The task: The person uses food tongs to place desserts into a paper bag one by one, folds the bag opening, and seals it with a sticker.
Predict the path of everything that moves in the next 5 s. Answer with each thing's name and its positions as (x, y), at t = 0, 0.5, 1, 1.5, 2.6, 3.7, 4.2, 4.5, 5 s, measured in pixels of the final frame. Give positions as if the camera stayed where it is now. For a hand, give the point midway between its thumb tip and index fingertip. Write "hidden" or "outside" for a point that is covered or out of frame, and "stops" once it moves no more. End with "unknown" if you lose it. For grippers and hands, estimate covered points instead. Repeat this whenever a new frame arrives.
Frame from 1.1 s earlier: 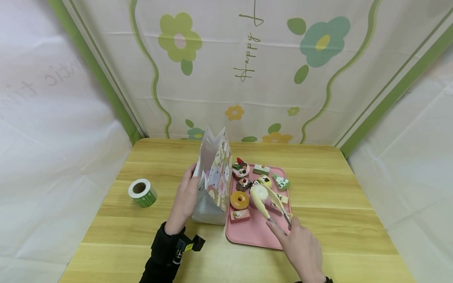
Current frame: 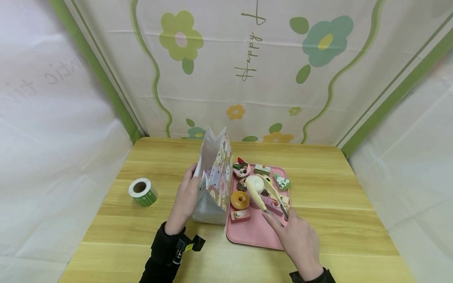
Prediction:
cream food tongs: (270, 200) (268, 198) (266, 192) (261, 183) (255, 178) (233, 164) (232, 160) (233, 156) (231, 154)
round white bun: (255, 184) (253, 181) (250, 174) (246, 167) (239, 163) (215, 150) (215, 150) (217, 154) (218, 158)
right hand: (277, 220) (277, 216) (275, 213) (271, 204) (265, 198) (245, 188) (246, 180) (248, 173) (244, 165)

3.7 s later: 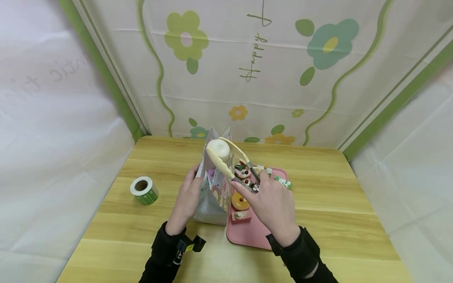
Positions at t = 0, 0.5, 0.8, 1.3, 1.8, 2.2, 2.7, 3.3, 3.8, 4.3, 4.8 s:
cream food tongs: (236, 164) (236, 161) (237, 157) (235, 155) (234, 153) (253, 140) (295, 169) (301, 201) (283, 220) (268, 228) (264, 229)
right hand: (247, 189) (249, 181) (252, 174) (248, 166) (246, 163) (269, 157) (305, 193) (309, 225) (293, 238) (279, 242) (271, 240)

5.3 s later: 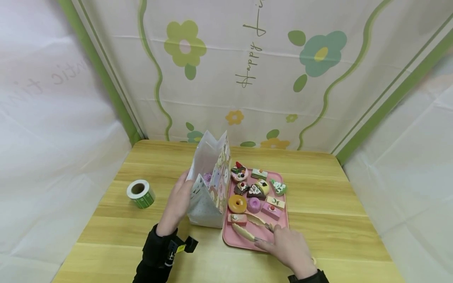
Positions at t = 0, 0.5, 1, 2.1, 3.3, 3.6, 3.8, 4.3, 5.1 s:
cream food tongs: (259, 230) (258, 231) (258, 231) (260, 231) (267, 224) (268, 220) (269, 217) (271, 211) (267, 195)
red layered cake slice with white topping: (236, 219) (236, 220) (237, 221) (239, 218) (245, 207) (248, 202) (249, 199) (250, 191) (248, 174)
right hand: (266, 242) (267, 246) (265, 245) (269, 246) (274, 235) (276, 230) (279, 234) (281, 228) (279, 215)

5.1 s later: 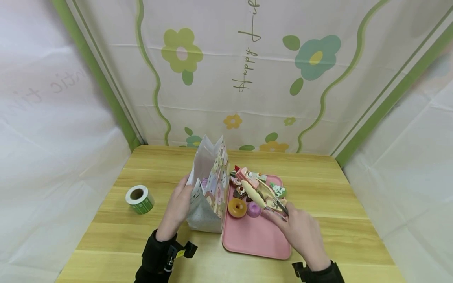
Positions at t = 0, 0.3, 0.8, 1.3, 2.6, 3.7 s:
cream food tongs: (265, 198) (262, 191) (255, 176) (240, 159) (226, 147) (221, 146)
red layered cake slice with white topping: (246, 178) (243, 170) (236, 158) (217, 144) (214, 148) (205, 175)
right hand: (277, 218) (275, 211) (270, 193) (257, 176) (236, 152) (234, 152)

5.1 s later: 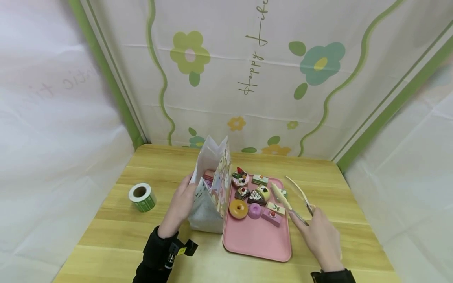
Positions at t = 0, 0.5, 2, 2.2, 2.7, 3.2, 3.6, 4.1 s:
cream food tongs: (297, 204) (297, 217) (292, 231) (290, 230) (289, 229) (290, 228) stops
pink cake slice with cherry: (272, 216) (272, 216) (272, 216) (269, 214) (268, 214) (270, 210) stops
right hand: (304, 216) (306, 235) (302, 247) (300, 245) (298, 244) (299, 245) (299, 242) (300, 238)

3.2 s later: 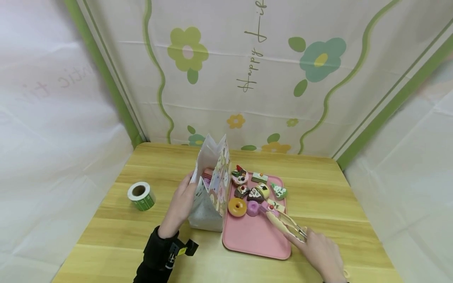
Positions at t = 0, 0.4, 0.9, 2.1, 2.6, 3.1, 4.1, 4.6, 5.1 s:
cream food tongs: (290, 226) (289, 225) (290, 224) (289, 219) (288, 214) (285, 210) (278, 196) (272, 189) (268, 183)
pink cake slice with cherry: (269, 209) (268, 208) (268, 206) (267, 199) (265, 193) (262, 188) (253, 175) (249, 167) (245, 163)
right hand: (299, 243) (298, 241) (300, 236) (299, 236) (299, 233) (296, 229) (287, 214) (282, 207) (279, 200)

